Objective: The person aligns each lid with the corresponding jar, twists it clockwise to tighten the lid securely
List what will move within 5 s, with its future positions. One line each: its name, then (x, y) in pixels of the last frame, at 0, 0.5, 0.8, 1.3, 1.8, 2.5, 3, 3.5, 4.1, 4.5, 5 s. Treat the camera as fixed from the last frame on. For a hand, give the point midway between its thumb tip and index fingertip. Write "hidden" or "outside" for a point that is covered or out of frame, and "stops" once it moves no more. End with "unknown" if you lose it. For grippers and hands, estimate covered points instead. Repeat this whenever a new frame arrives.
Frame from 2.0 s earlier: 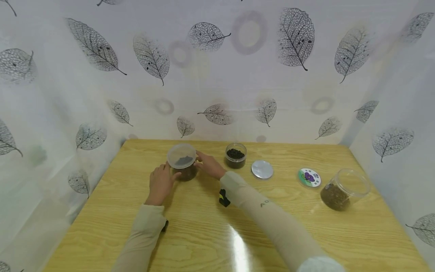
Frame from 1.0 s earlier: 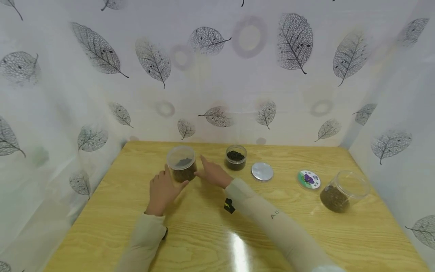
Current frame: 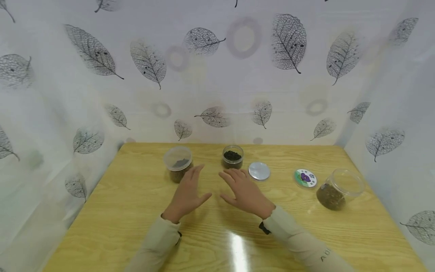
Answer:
left hand: (207, 179) (218, 171) (220, 165) (223, 158) (227, 152) (231, 152) (231, 155) stops
right hand: (220, 184) (236, 185) (242, 183) (249, 178) (250, 175) stops

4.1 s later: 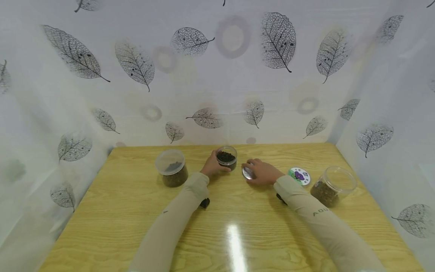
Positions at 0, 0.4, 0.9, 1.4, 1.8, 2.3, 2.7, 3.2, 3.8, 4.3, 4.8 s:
small clear jar with dark contents: (226, 159) (226, 159) (224, 158) (223, 158) (224, 162) (223, 170) (223, 177) (226, 186) (227, 194) stops
round silver lid: (249, 172) (249, 172) (248, 173) (248, 173) (249, 175) (252, 179) (253, 181) (255, 186) (255, 189) (252, 190) (244, 192)
left hand: (225, 159) (225, 159) (223, 158) (222, 158) (223, 163) (223, 172) (224, 180) (226, 189) (228, 197) stops
right hand: (244, 173) (244, 173) (243, 174) (245, 173) (245, 174) (249, 178) (250, 180) (251, 185) (249, 188) (246, 189) (238, 193)

